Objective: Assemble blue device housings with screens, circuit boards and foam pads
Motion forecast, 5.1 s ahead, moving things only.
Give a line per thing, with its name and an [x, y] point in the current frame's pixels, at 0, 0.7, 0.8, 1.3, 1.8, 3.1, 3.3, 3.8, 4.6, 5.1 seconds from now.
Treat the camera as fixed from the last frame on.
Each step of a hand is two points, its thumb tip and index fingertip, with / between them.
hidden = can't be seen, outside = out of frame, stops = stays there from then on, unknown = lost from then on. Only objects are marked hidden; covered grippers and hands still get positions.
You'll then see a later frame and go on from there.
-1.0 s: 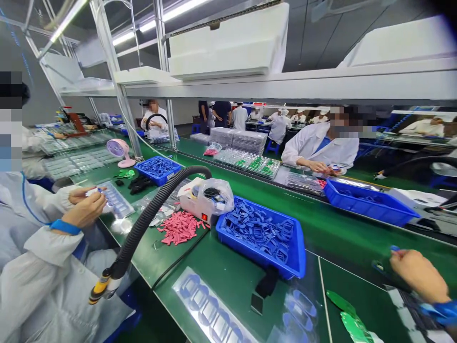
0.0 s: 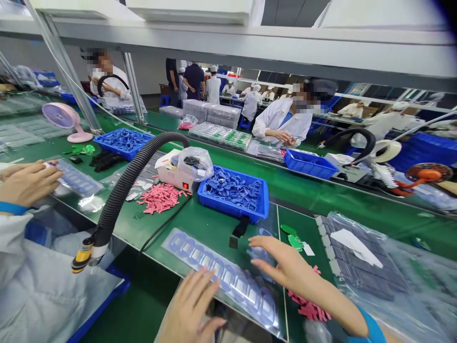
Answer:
dark glass screen: [233, 242] [236, 244] [236, 245] [238, 246] [245, 249] outside outside outside [265, 331] outside
left hand: [219, 314]/[222, 278] [212, 282]/[212, 252] [211, 279]/[212, 250] [211, 277]/[212, 250] [212, 281]/[213, 246] outside/[286, 324] outside/[289, 328] outside/[294, 337] [276, 338]/[267, 317] outside/[282, 338]
right hand: [255, 259]/[251, 248] [233, 251]/[227, 240] [234, 252]/[231, 240] [237, 249]/[238, 241] [239, 256]/[239, 247] [290, 333]/[285, 336] [293, 338]/[290, 339] outside [323, 342]/[319, 329] outside/[272, 326]

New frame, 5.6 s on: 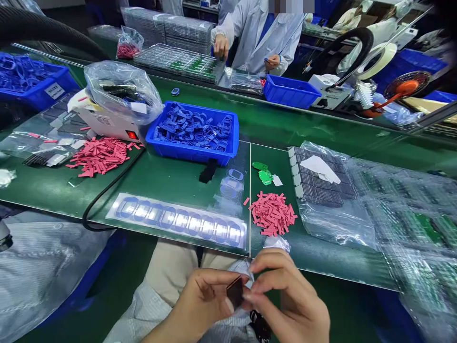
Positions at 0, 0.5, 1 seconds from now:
dark glass screen: [235, 292] [236, 291] [235, 280]
left hand: [234, 307]/[250, 289] [247, 313]/[258, 291] [246, 301]/[241, 268]
right hand: [247, 289]/[254, 296] [249, 275]/[247, 284] [262, 290]/[255, 299]

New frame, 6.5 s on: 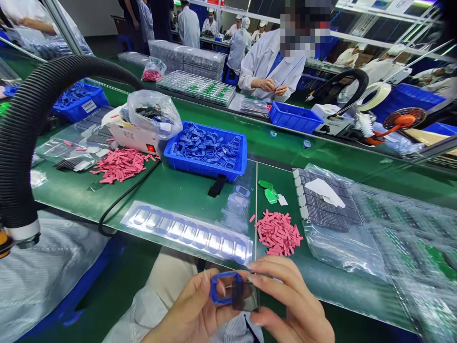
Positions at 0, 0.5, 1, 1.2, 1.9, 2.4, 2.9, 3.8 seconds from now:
blue device housing: [224, 288] [225, 288] [227, 283] [221, 274] [215, 283] [245, 338] outside hidden
dark glass screen: [245, 296] [226, 289] [227, 283] [221, 274] [215, 283] [243, 336] outside hidden
white backing pad: [282, 200] [282, 200] [282, 200] [282, 200] [282, 199] [247, 285] [256, 310] [267, 313]
left hand: [212, 275]/[230, 285] [206, 270]/[228, 262] [208, 282]/[224, 254] [211, 278]/[217, 256] [206, 277]/[216, 263] [227, 338]/[255, 317] [224, 341]/[253, 339] unknown
right hand: [254, 314]/[248, 277] [240, 309]/[233, 271] [236, 302]/[232, 269] [242, 293]/[236, 261] [282, 197]/[285, 200] [249, 286]/[257, 276] [248, 319]/[239, 295] [252, 325]/[246, 296]

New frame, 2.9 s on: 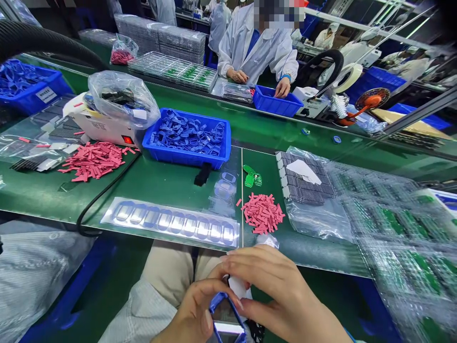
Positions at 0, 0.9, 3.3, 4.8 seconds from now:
blue device housing: [227, 319] hidden outside hidden
dark glass screen: [227, 320] hidden outside hidden
white backing pad: [238, 285] [250, 286] hidden hidden

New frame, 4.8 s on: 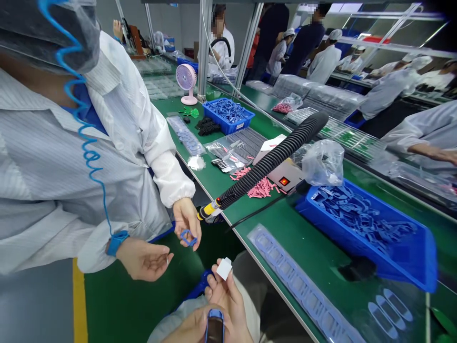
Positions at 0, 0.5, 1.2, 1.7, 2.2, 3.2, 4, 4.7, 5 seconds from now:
blue device housing: hidden [202, 329] [186, 226] [165, 227] [214, 271] outside outside outside outside
dark glass screen: hidden [202, 331] [186, 226] [165, 227] [214, 271] outside outside hidden hidden
white backing pad: hidden [215, 245] [197, 224] [184, 236] outside outside outside outside outside

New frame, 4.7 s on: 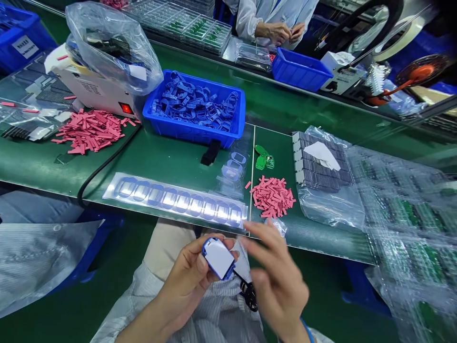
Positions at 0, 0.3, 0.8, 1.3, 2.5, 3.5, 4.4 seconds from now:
blue device housing: [218, 258] [216, 258] [208, 251] [214, 256] [211, 254] [214, 263] hidden
white backing pad: [218, 258] [216, 258] [208, 249] [213, 255] [212, 254] hidden hidden
left hand: [205, 252]/[220, 238] [201, 248]/[217, 238] [196, 238]/[213, 231] [201, 245]/[219, 237] [200, 267]/[208, 235] [206, 267]/[215, 257] unknown
right hand: [251, 257]/[241, 232] [248, 184]/[251, 184] [260, 212]/[251, 213] [246, 253]/[231, 257] [220, 272]/[223, 241] [226, 264]/[226, 244] [244, 222]/[244, 204]

